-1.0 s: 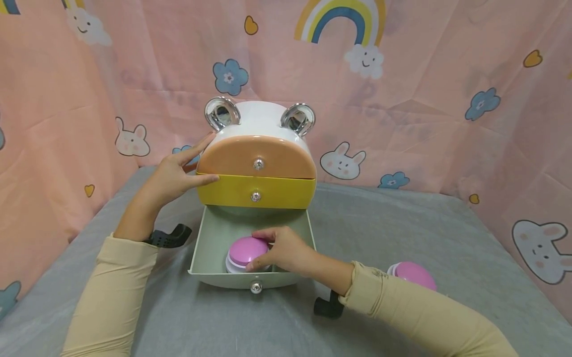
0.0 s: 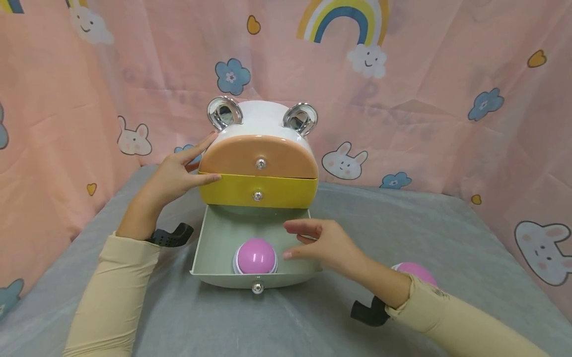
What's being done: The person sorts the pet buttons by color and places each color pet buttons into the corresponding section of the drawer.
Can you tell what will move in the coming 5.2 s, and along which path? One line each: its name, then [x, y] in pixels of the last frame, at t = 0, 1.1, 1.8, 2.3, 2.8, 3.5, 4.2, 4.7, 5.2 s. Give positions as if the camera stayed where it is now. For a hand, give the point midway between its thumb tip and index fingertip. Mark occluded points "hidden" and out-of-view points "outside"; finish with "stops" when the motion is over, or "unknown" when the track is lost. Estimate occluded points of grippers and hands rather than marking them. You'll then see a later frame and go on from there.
pink pet button with white base: [415, 276] [415, 276] [415, 276] [415, 276] [414, 285] [406, 270] [341, 227] [314, 225] [294, 231]
right hand: [293, 239] [404, 255] [425, 263] [430, 270] [425, 275] [414, 260] [349, 218] [322, 217] [301, 224]

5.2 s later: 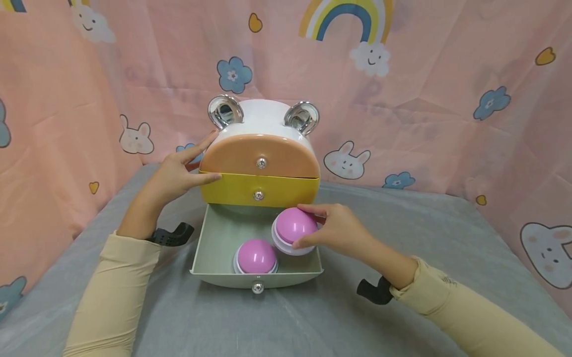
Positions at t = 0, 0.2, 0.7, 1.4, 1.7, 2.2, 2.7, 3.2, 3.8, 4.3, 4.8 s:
pink pet button with white base: [294, 231] [292, 231] [289, 231] [282, 234] [277, 234] [278, 229] stops
pale green drawer with silver knob: [257, 249] [257, 249] [257, 249] [257, 249] [257, 249] [257, 249] [257, 249] [256, 250] [256, 244] [256, 234] [257, 227]
right hand: [302, 224] [299, 225] [293, 229] [286, 232] [283, 232] [280, 277] [273, 306] [266, 286] [264, 274] [264, 253] [263, 239]

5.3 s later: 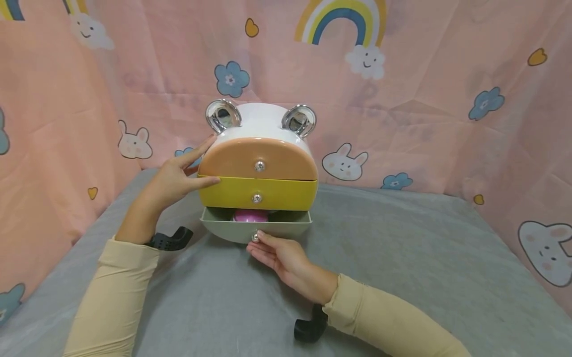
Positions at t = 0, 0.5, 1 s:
right hand: [263, 234] [265, 224] [264, 222]

